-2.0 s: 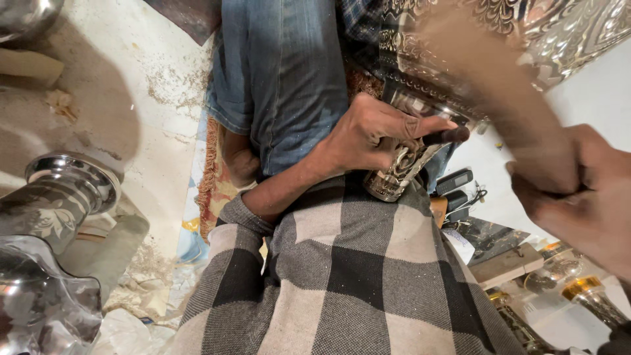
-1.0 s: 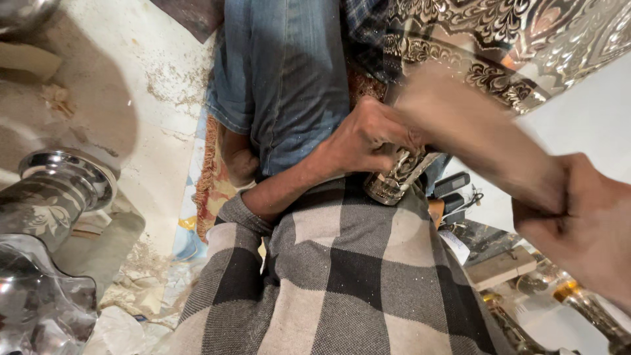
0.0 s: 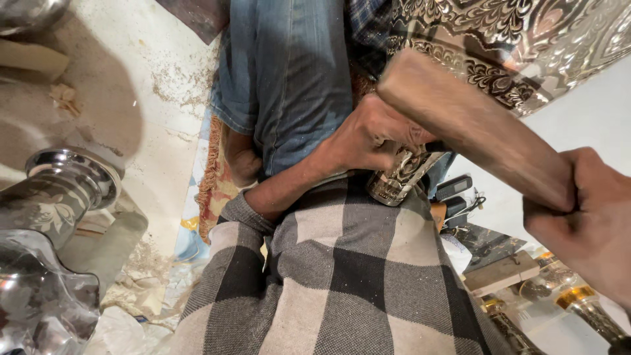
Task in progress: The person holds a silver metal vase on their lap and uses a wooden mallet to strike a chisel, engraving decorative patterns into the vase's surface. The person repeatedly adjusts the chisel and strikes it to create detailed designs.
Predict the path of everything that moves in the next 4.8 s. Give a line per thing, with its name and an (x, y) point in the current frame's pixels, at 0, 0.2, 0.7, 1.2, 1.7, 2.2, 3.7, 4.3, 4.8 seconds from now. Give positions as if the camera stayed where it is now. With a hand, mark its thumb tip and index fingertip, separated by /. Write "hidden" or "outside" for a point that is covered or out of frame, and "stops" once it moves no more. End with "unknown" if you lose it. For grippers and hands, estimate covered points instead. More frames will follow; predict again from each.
wooden mallet stick: (478, 128) (496, 125) (596, 159) (464, 134) (537, 110) (591, 205) (561, 180) (489, 124) (609, 154)
small dark metal chisel: (434, 147) (440, 147) (441, 148) (447, 150) (455, 152) (450, 155) (456, 157) (448, 153) (459, 155)
large engraved silver vase: (473, 41) (470, 37) (470, 51) (469, 42) (467, 56) (471, 59) (474, 56) (484, 39) (473, 57)
left hand: (396, 147)/(442, 138) (403, 139)/(442, 135) (405, 145)/(434, 146) (400, 147)/(425, 147) (422, 149)/(462, 142) (416, 146)/(463, 143) (417, 150)/(436, 156) (414, 143)/(456, 146) (408, 154)/(437, 153)
right hand: (536, 209)/(548, 174) (522, 204)/(544, 175) (532, 211)/(543, 181) (535, 220)/(553, 194) (467, 185)/(487, 179) (514, 208)/(530, 199) (514, 194)/(532, 199) (511, 197)/(529, 196) (525, 196)/(537, 211)

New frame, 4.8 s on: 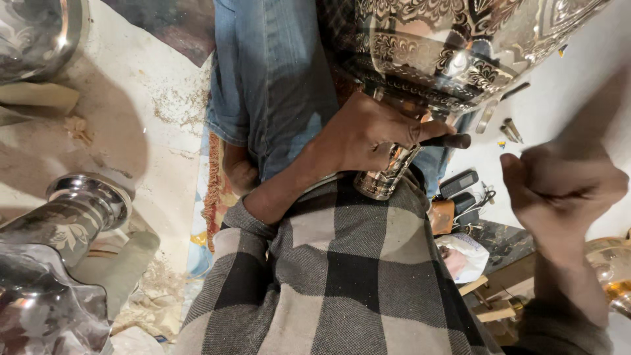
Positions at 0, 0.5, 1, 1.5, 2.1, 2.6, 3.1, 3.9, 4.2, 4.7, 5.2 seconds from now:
wooden mallet stick: (592, 123) (466, 130) (464, 119) (476, 120) (561, 110) (513, 124) (432, 112) (414, 156) (415, 123) (409, 143) (452, 164)
small dark metal chisel: (440, 142) (433, 142) (425, 141) (427, 141) (393, 104) (386, 119) (389, 136) hidden hidden hidden hidden
large engraved silver vase: (439, 44) (437, 34) (438, 30) (434, 28) (439, 40) (438, 56) (428, 45) (409, 43) (385, 39) (403, 40) (391, 40)
left hand: (390, 146)/(418, 142) (394, 136)/(438, 132) (402, 140)/(433, 135) (394, 137)/(435, 137) (374, 95)/(404, 105) (390, 129)/(398, 113) (388, 129)/(392, 132) (370, 147)/(379, 140) (341, 150)/(347, 142) (375, 151)/(389, 133) (375, 156)/(375, 130)
right hand: (513, 177)/(529, 191) (507, 193)/(525, 175) (510, 185)/(528, 164) (502, 176)/(526, 172) (467, 173)/(482, 187) (425, 167)/(435, 169) (431, 167)/(456, 169) (504, 212)/(526, 174) (506, 179)/(509, 143) (498, 195)/(503, 162) (509, 188)/(530, 165)

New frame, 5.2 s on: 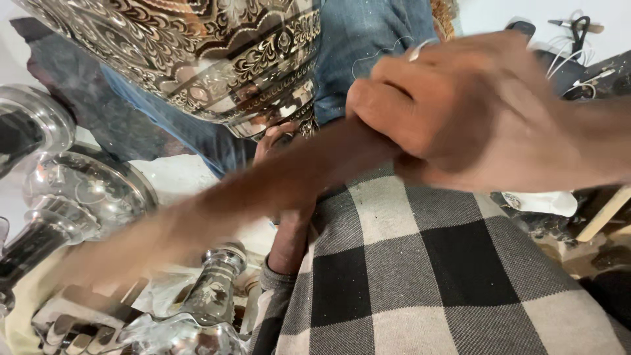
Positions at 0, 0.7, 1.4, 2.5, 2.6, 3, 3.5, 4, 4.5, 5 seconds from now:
wooden mallet stick: (232, 202) (207, 210) (202, 82) (176, 205) (202, 180) (159, 181) (188, 187) (177, 184) (139, 173) (139, 171)
large engraved silver vase: (227, 57) (224, 57) (273, 27) (234, 42) (232, 43) (232, 40) stops
left hand: (311, 148)/(290, 129) (307, 148)/(286, 132) (270, 150)/(251, 145) (299, 152)/(288, 142) (295, 159)/(285, 149) (277, 154)/(277, 155) (282, 150)/(282, 150) (280, 153)/(280, 152) (273, 157)/(275, 155) (274, 157)/(274, 151)
right hand: (386, 133)/(366, 105) (375, 140)/(350, 104) (361, 169)/(347, 127) (327, 173)/(268, 114) (329, 157)/(263, 102) (344, 171)/(285, 123) (289, 169)/(221, 106) (333, 162)/(303, 112) (341, 151)/(306, 110) (336, 148)/(306, 113)

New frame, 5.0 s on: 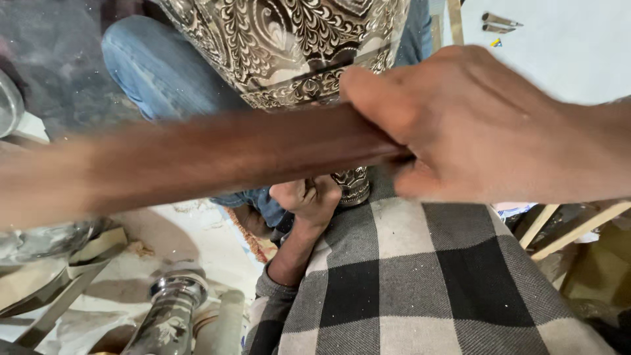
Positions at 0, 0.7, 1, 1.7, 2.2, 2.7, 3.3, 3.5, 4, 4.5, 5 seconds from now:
wooden mallet stick: (202, 160) (251, 130) (430, 59) (410, 107) (399, 108) (408, 73) (402, 79) (405, 96) (458, 70) (452, 69) (430, 84)
small dark metal chisel: hidden hidden (358, 139) hidden hidden (364, 140) (372, 135) stops
large engraved silver vase: (301, 49) (307, 47) (311, 65) (318, 71) (312, 62) (313, 73) (305, 70) stops
left hand: (311, 167)/(316, 160) (307, 162)/(307, 151) (336, 154)/(351, 125) (336, 170)/(354, 131) (327, 163)/(349, 133) (334, 149)/(359, 124) (332, 139)/(364, 122) (327, 150)/(358, 125) (328, 148)/(362, 124) (335, 144)/(361, 130) (327, 152)/(357, 130)
right hand: (424, 155)/(405, 121) (401, 144)/(380, 118) (398, 126)/(406, 124) (471, 132)/(480, 117) (472, 135)/(478, 111) (428, 131)/(444, 125) (429, 134)/(443, 122) (442, 134)/(457, 122) (452, 135)/(472, 130) (444, 139)/(464, 137) (458, 140)/(464, 125)

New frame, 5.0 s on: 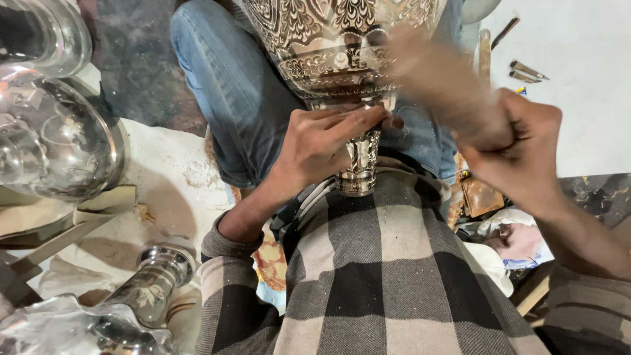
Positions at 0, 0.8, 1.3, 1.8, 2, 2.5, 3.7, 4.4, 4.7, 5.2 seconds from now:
wooden mallet stick: (449, 87) (508, 100) (427, 98) (412, 93) (489, 66) (429, 106) (491, 74) (492, 27) (376, 85) (389, 80)
small dark metal chisel: (389, 123) (385, 120) (385, 120) (385, 120) (385, 121) hidden (346, 115) (358, 118) (356, 121) (362, 118)
large engraved silver vase: (343, 47) (348, 45) (344, 42) (345, 37) (348, 46) (346, 42) (344, 48) (338, 35) (339, 19) (345, 11)
left hand: (342, 134)/(375, 110) (343, 126)/(369, 107) (345, 129)/(368, 109) (345, 133)/(372, 109) (338, 125)/(371, 108) (338, 135)/(359, 112) (325, 122)/(339, 101) (331, 126)/(343, 104) stops
right hand: (467, 144)/(474, 130) (462, 117)/(471, 118) (459, 133)/(471, 120) (476, 142)/(486, 119) (468, 128)/(480, 123) (465, 141)/(475, 125) (410, 156)/(426, 142) (437, 118)/(453, 105) (455, 130)/(463, 108) (451, 138)/(468, 117)

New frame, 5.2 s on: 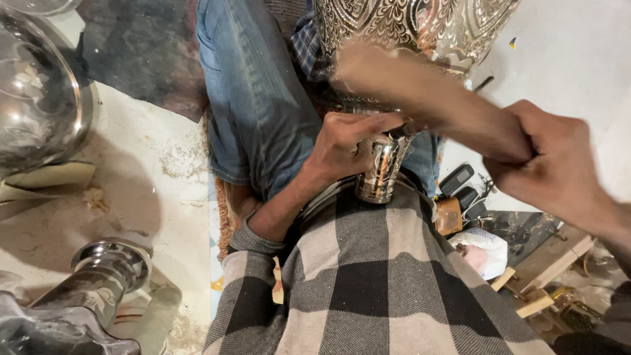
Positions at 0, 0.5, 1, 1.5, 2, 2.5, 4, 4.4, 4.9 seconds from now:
wooden mallet stick: (434, 101) (555, 87) (430, 120) (449, 124) (474, 82) (424, 94) (395, 99) (467, 74) (493, 84)
small dark metal chisel: (404, 129) (407, 130) (398, 129) (389, 127) (380, 125) (381, 127) hidden (343, 96) (360, 119)
large engraved silver vase: (414, 32) (405, 51) (405, 45) (406, 46) (393, 50) (412, 30) (398, 37) (386, 54) (401, 62)
left hand: (364, 137)/(397, 116) (368, 130)/(403, 118) (365, 133)/(399, 121) (367, 148)/(388, 132) (362, 124)/(382, 115) (357, 129)/(378, 114) (361, 135)/(384, 118) (352, 115)/(348, 82) (372, 135)/(367, 114)
right hand: (483, 159)/(503, 143) (502, 170)/(515, 148) (501, 172)/(515, 150) (498, 174)/(506, 150) (458, 173)/(469, 149) (495, 161)/(495, 125) (490, 155)/(490, 125) (459, 147)/(472, 131) (442, 146)/(449, 144)

